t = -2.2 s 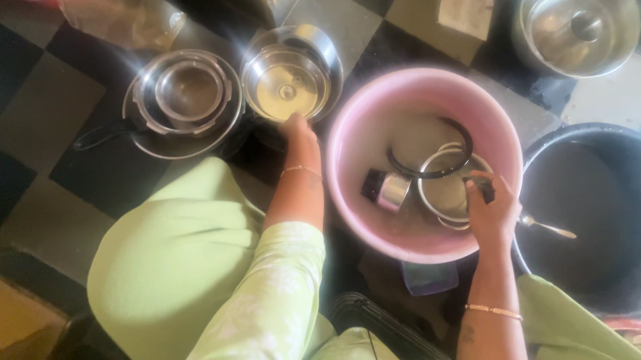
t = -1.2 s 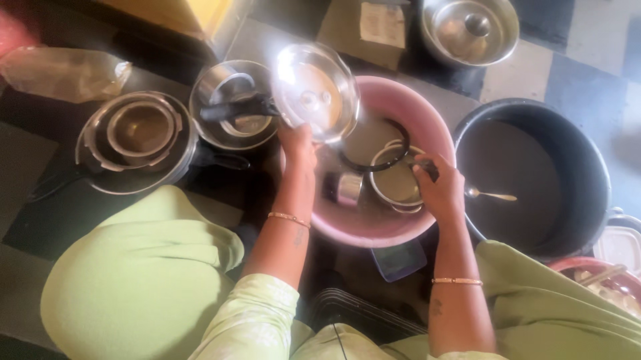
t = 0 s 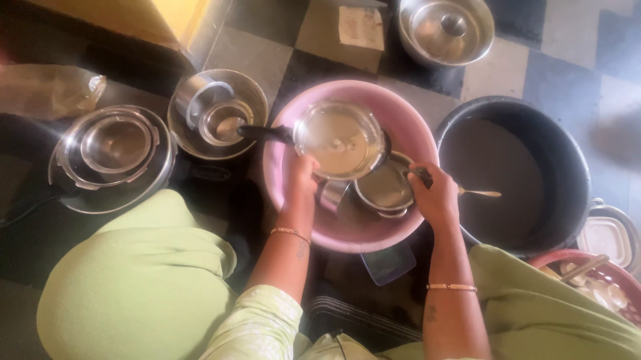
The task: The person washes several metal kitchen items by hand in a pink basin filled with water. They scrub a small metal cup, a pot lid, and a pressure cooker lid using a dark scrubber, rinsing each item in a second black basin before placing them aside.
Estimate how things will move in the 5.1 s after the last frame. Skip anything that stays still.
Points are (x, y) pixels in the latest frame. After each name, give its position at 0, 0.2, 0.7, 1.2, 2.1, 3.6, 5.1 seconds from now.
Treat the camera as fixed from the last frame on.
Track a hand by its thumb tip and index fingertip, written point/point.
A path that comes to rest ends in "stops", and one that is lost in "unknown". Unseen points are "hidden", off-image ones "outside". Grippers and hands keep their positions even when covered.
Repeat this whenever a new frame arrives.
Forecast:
steel pressure cooker lid with black handle: (339, 141) (347, 135) (363, 126) (353, 148) (403, 180) (435, 179) (434, 196)
dark scrubber pad: (422, 176) (425, 181) (422, 194) (431, 190) (474, 169) hidden (394, 169)
left hand: (315, 161)/(312, 151) (316, 152)/(310, 134) (324, 154)/(339, 121) (310, 150)/(314, 140) (367, 165)/(372, 155) (366, 151)/(398, 154) (371, 152)/(403, 150)
right hand: (412, 176)/(414, 166) (421, 183)/(419, 169) (439, 187)/(430, 180) (444, 187)/(438, 184) (468, 176)/(484, 168) (385, 182)/(390, 171) (393, 187)/(399, 154)

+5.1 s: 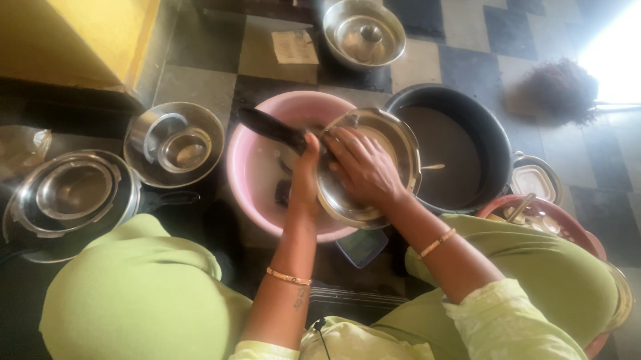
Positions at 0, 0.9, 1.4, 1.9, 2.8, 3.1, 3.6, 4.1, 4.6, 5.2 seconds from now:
steel pressure cooker lid with black handle: (368, 166) (361, 150) (344, 143) (356, 155) (361, 143) (360, 150) (358, 158) (354, 142) (350, 150) (358, 152)
dark scrubber pad: (330, 148) (360, 111) (310, 174) (361, 114) (322, 184) (344, 189) (351, 130) (335, 169) (374, 157) (384, 145)
left hand: (307, 137)/(335, 134) (300, 134)/(310, 129) (279, 132)/(297, 130) (300, 127)/(309, 125) (302, 124)/(314, 129) (307, 126)/(318, 131) (322, 133)/(329, 136) (307, 127)/(314, 131) (307, 126)/(311, 128) (313, 127)/(318, 131)
right hand: (333, 164)/(330, 134) (354, 138)/(361, 110) (316, 202)/(315, 184) (393, 144)/(374, 132) (328, 195)/(327, 189) (357, 200)/(351, 193) (355, 127)/(358, 114) (343, 181)/(339, 159) (381, 171)/(377, 174) (389, 175)/(391, 171)

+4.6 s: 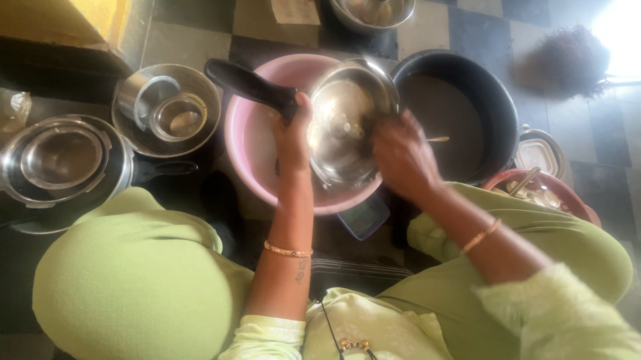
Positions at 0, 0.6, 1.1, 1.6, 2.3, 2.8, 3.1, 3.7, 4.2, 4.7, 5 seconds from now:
steel pressure cooker lid with black handle: (351, 124) (359, 127) (361, 132) (361, 125) (362, 132) (348, 116) (344, 113) (346, 114) (359, 121) (362, 125) (365, 127)
dark scrubber pad: (375, 132) (387, 120) (338, 110) (325, 110) (329, 109) (369, 102) (367, 113) (327, 162) (315, 117) (338, 98) (344, 99)
left hand: (305, 96)/(309, 99) (311, 97)/(317, 103) (306, 101)/(316, 105) (288, 100)/(312, 100) (287, 97)/(322, 96) (290, 96)/(300, 98) (282, 95)/(295, 98) (280, 91)/(294, 98) (283, 95)/(318, 100) (287, 100)/(327, 93) (287, 94)/(323, 93)
right hand: (382, 147)/(377, 150) (391, 152)/(392, 148) (330, 138)/(332, 113) (325, 150)/(324, 113) (333, 130)/(329, 89) (379, 121)/(390, 83) (380, 131)/(387, 114) (340, 178)/(343, 168) (317, 143)/(314, 126) (329, 122)/(329, 85) (321, 133)/(316, 104)

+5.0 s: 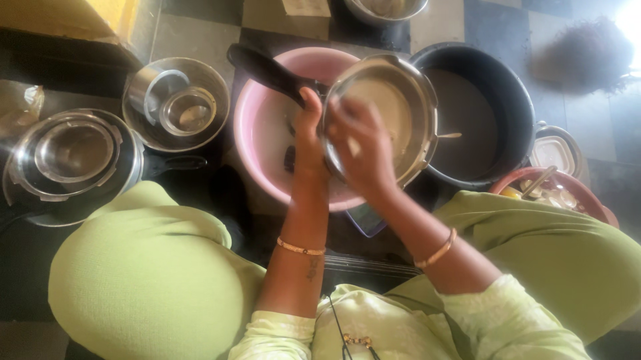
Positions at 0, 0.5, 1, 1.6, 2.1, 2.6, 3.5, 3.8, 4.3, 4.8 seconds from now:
steel pressure cooker lid with black handle: (380, 122) (378, 124) (351, 110) (352, 121) (366, 129) (356, 129) (370, 104) (348, 115) (341, 104) (353, 109)
dark scrubber pad: (359, 93) (367, 94) (337, 157) (386, 123) (391, 44) (377, 72) (350, 122) (343, 132) (330, 148) (422, 108)
left hand: (302, 88)/(337, 87) (339, 96)/(339, 95) (311, 96)/(305, 90) (313, 94)/(313, 88) (328, 100)/(322, 102) (309, 97)/(312, 91) (330, 93)/(339, 93) (339, 101)/(338, 99) (275, 98)/(318, 99) (264, 97)/(289, 88)
right hand: (335, 128)/(331, 98) (370, 108)/(360, 94) (338, 151)/(344, 159) (374, 126)/(385, 120) (408, 18)/(403, 41) (332, 75)/(331, 69) (358, 115)/(359, 93) (357, 68)/(358, 51) (339, 163)/(327, 155) (423, 104)/(420, 95)

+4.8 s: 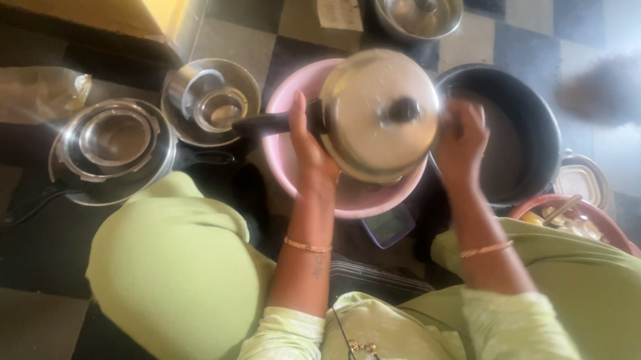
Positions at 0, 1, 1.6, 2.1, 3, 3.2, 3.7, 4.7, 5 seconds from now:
steel pressure cooker lid with black handle: (379, 116) (378, 127) (388, 128) (367, 115) (351, 109) (351, 115) (357, 121) (361, 107) (373, 117)
dark scrubber pad: (447, 120) (433, 113) (422, 90) (408, 123) (364, 102) (391, 129) (386, 133) (397, 155) (448, 123)
left hand: (295, 98)/(318, 91) (310, 105)/(325, 98) (326, 101)/(340, 98) (325, 96)/(332, 95) (313, 104)/(318, 104) (301, 100)/(308, 102) (306, 104)/(318, 99) (286, 111)/(309, 98) (295, 105)/(325, 95)
right hand: (447, 115)/(446, 107) (438, 97)/(433, 99) (408, 81)/(413, 74) (411, 131)/(405, 107) (359, 136)/(357, 117) (390, 136)/(387, 120) (384, 153)/(382, 128) (409, 167)/(398, 154) (448, 123)/(444, 111)

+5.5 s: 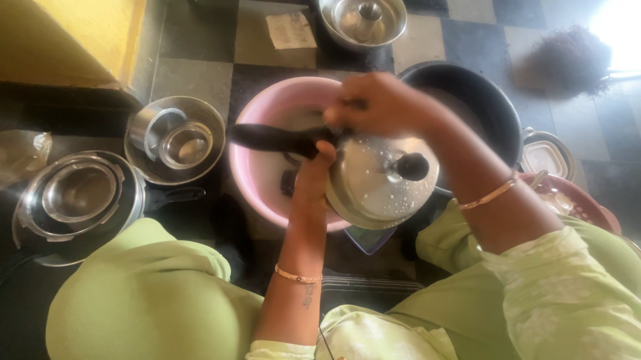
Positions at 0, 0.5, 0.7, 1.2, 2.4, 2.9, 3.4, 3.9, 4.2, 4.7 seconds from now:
steel pressure cooker lid with black handle: (381, 172) (360, 145) (338, 130) (324, 124) (334, 123) (363, 138) (366, 141) (365, 156) (376, 149) (374, 158)
dark scrubber pad: (351, 106) (403, 106) (394, 157) (379, 142) (391, 149) hidden hidden hidden (399, 103) (394, 112)
left hand: (319, 144)/(333, 137) (311, 139)/(314, 127) (289, 131)/(297, 121) (279, 127)/(290, 115) (265, 125)/(288, 112) (297, 128)/(315, 127) (307, 120)/(313, 132) (343, 137)/(337, 150) (356, 140)/(345, 154) (376, 152)/(360, 153)
right hand: (334, 118)/(341, 111) (404, 96)/(398, 97) (398, 136)/(393, 134) (377, 131)/(384, 133) (402, 130)/(400, 136) (421, 85)/(406, 110) (408, 92)/(409, 116) (384, 103)/(379, 91) (399, 101)/(396, 95) (405, 102)/(396, 98)

